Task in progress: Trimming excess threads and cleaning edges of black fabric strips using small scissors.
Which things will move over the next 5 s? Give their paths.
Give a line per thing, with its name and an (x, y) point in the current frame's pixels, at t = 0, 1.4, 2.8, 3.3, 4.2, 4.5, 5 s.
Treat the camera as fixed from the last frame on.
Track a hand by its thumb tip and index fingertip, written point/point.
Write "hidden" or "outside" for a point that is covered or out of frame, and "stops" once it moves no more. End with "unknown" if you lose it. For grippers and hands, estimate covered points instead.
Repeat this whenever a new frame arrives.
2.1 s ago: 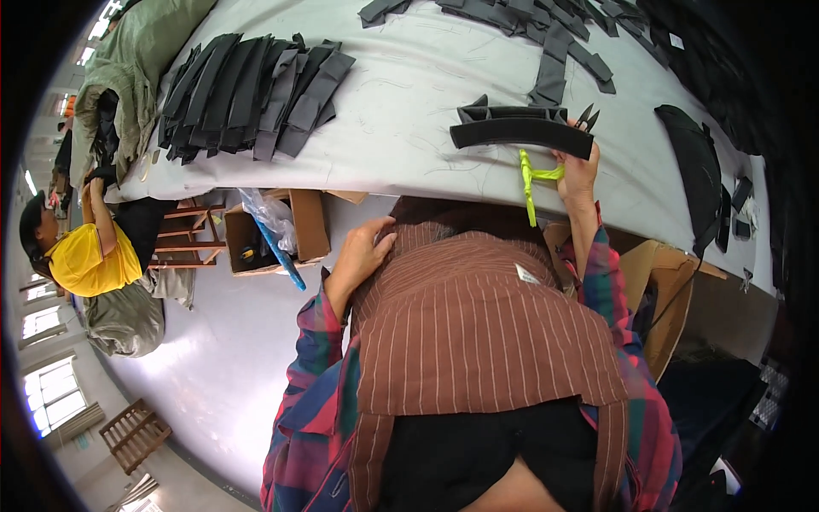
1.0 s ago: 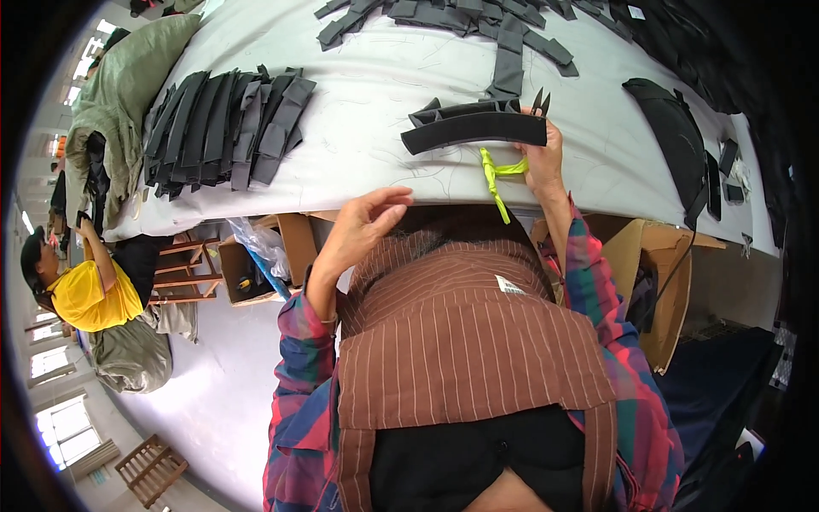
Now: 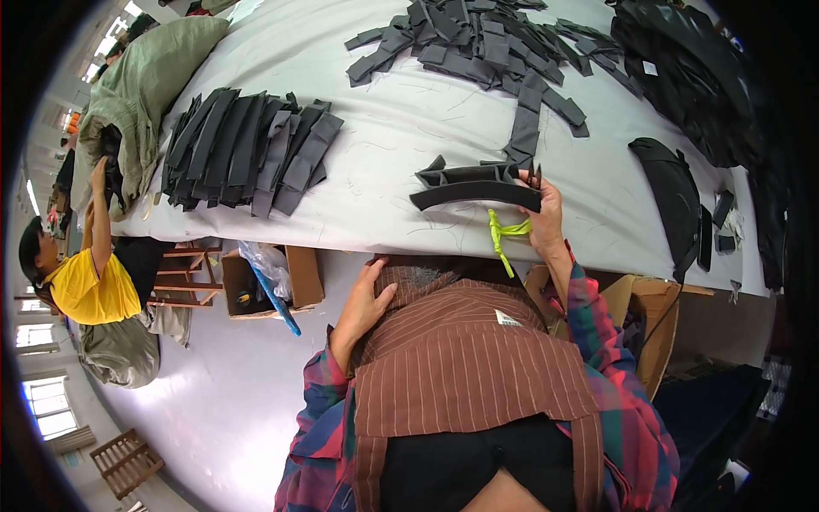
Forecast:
black fabric strip: (475, 188) (544, 138) (426, 218) (432, 220) stops
small scissors with neon yellow cord: (534, 179) (614, 138) (458, 170) (455, 170) (448, 176) stops
left hand: (395, 287)/(385, 260) (487, 270)/(496, 241) (412, 166)/(436, 176) (433, 183)/(444, 174) (417, 175)/(435, 179) (428, 185)/(430, 181) (431, 188)/(434, 179)
right hand: (517, 182)/(514, 171) (593, 132)/(591, 126) (463, 180)/(455, 156) (460, 184)/(457, 156) (468, 193)/(459, 162) unknown

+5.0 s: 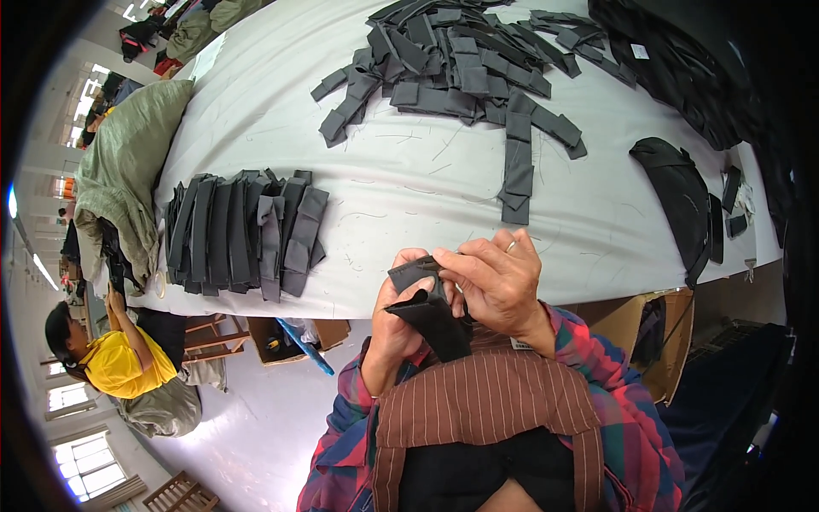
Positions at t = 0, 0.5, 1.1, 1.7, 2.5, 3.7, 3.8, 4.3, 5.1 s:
black fabric strip: (431, 311) (430, 309) (430, 301) (419, 263) (441, 300) (444, 318) (443, 318) (438, 320) (434, 236)
small scissors with neon yellow cord: (442, 266) (440, 266) (458, 264) (481, 251) (465, 255) (458, 268) (462, 267) (456, 281) (464, 299)
left hand: (424, 278)/(426, 260) (422, 276)/(423, 262) (398, 254)/(429, 238) (401, 276)/(403, 219) (427, 266)/(447, 256) (439, 290)/(461, 287) (439, 289)/(461, 285) (434, 289)/(458, 286) (423, 262)/(431, 246)
right hand: (452, 271)/(441, 252) (457, 268)/(442, 253) (438, 280)/(438, 261) (449, 272)/(450, 268) (451, 264)/(451, 251) (465, 284)/(456, 261) (468, 283)/(460, 260) (466, 289)/(459, 272) (460, 296)/(444, 293)

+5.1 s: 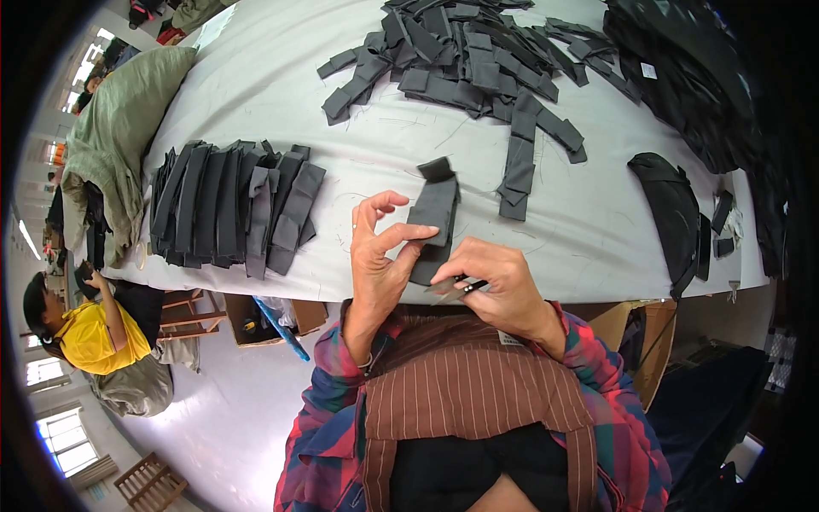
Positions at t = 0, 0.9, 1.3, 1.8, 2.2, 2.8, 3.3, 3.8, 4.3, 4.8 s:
black fabric strip: (434, 220) (434, 233) (419, 231) (420, 233) (418, 229) (425, 226) (419, 229) (429, 237) (430, 238) (414, 263)
small scissors with neon yellow cord: (461, 285) (469, 248) (450, 255) (473, 233) (451, 278) (455, 232) (455, 237) (438, 245) (465, 212) (477, 204)
left hand: (420, 246)/(431, 230) (442, 259)/(428, 242) (430, 252)/(415, 242) (434, 255)/(422, 246) (411, 248)/(411, 230) (431, 264)/(425, 228) (433, 268)/(426, 247) (435, 275)/(430, 257) (434, 284)/(430, 264) (409, 308)/(408, 281)
right hand: (456, 283)/(442, 278) (441, 257)/(434, 236) (443, 263)/(444, 251) (444, 242)/(441, 228) (449, 273)/(437, 265) (454, 240)/(455, 224) (451, 241)/(455, 232) (444, 249)/(449, 238) (447, 225)/(451, 188) (456, 204)/(464, 204)

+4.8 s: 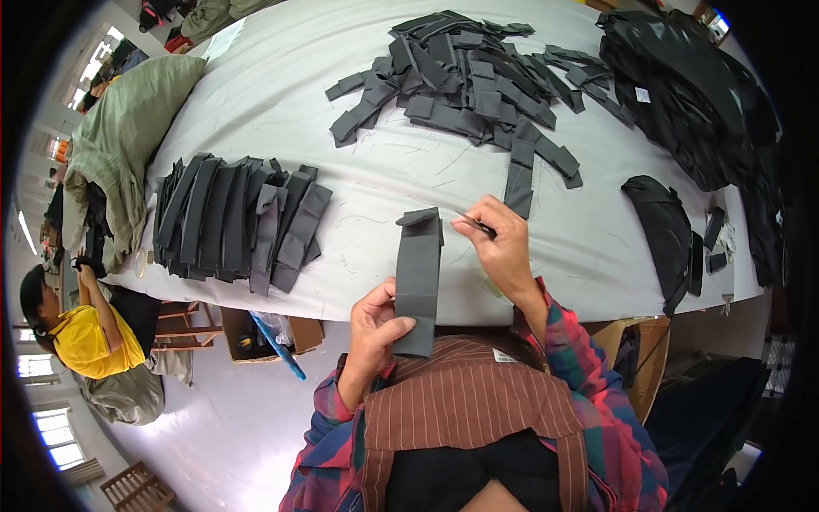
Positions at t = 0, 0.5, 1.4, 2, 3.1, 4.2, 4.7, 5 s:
black fabric strip: (417, 282) (412, 250) (405, 294) (416, 279) (416, 273) (412, 276) (401, 277) (393, 257)
small scissors with neon yellow cord: (477, 225) (454, 263) (446, 281) (460, 282) (442, 280) (439, 274) (464, 291) (460, 278)
left hand: (412, 324)/(412, 299) (421, 305)/(421, 284) (412, 278)/(389, 248) (417, 268)/(408, 241) (419, 272)/(412, 246) (414, 274)/(410, 241) (404, 266)/(399, 239) (395, 251)/(389, 217)
right hand: (458, 225)/(465, 225) (428, 269)/(432, 239) (426, 294)/(427, 303) (463, 290)/(461, 274) (450, 279)/(449, 278) (445, 279)/(441, 269) (449, 302)/(458, 306) (442, 281)/(423, 272)

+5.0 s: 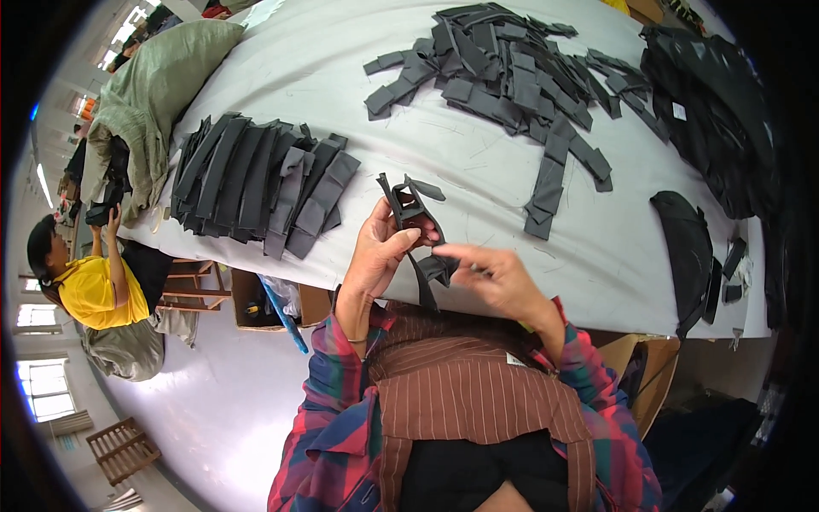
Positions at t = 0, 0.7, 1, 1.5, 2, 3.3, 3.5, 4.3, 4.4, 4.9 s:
black fabric strip: (413, 239) (194, 171) (181, 179) hidden hidden hidden hidden hidden hidden hidden
small scissors with neon yellow cord: (480, 270) (540, 223) (535, 220) (488, 304) (495, 245) (574, 172) (523, 193) (488, 238) (486, 213) (462, 210)
black fabric strip: (549, 179) (549, 179) (547, 166) (478, 224) (425, 224) (463, 149) (449, 155) (410, 183) (407, 190) (418, 199)
left hand: (416, 233)/(414, 198) (227, 165)/(204, 156) (223, 153)/(209, 141) (472, 219)/(505, 220) (440, 225)/(430, 200) (343, 226)/(363, 181) (437, 220)/(438, 181) (424, 230)/(433, 210) (418, 232)/(427, 215) (424, 247)/(435, 231)
right hand: (461, 271)/(443, 260) (526, 217)/(534, 197) (537, 228)/(532, 201) (482, 296)/(456, 292) (482, 258)/(478, 231) (537, 161)/(536, 164) (491, 188)/(491, 188) (463, 246)/(467, 227) (468, 231)/(474, 197) (468, 217)/(461, 196)

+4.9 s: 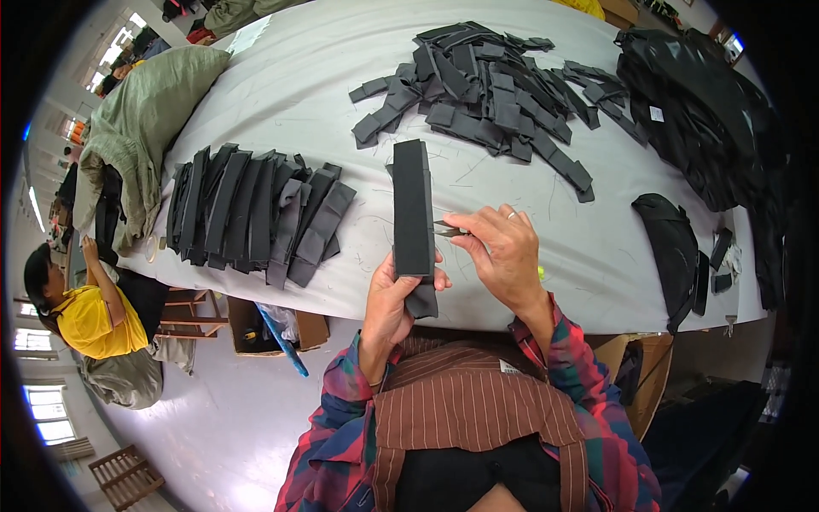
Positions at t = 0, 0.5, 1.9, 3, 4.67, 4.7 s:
small scissors with neon yellow cord: (453, 230) (450, 237) (454, 224) (478, 214) (487, 219) (487, 218)
black fabric strip: (413, 224) (415, 225) (426, 251) (428, 251) (430, 274) (431, 272)
left hand: (420, 267)/(429, 251) (427, 271)/(431, 254) (443, 290)/(439, 269) (437, 294)/(432, 275) (425, 294)/(429, 277) (424, 293)/(429, 277)
right hand: (460, 237)/(451, 218) (457, 242)/(454, 230) (449, 231)/(452, 221) (466, 218)/(470, 211) (461, 232)/(462, 233) (461, 232)/(461, 232)

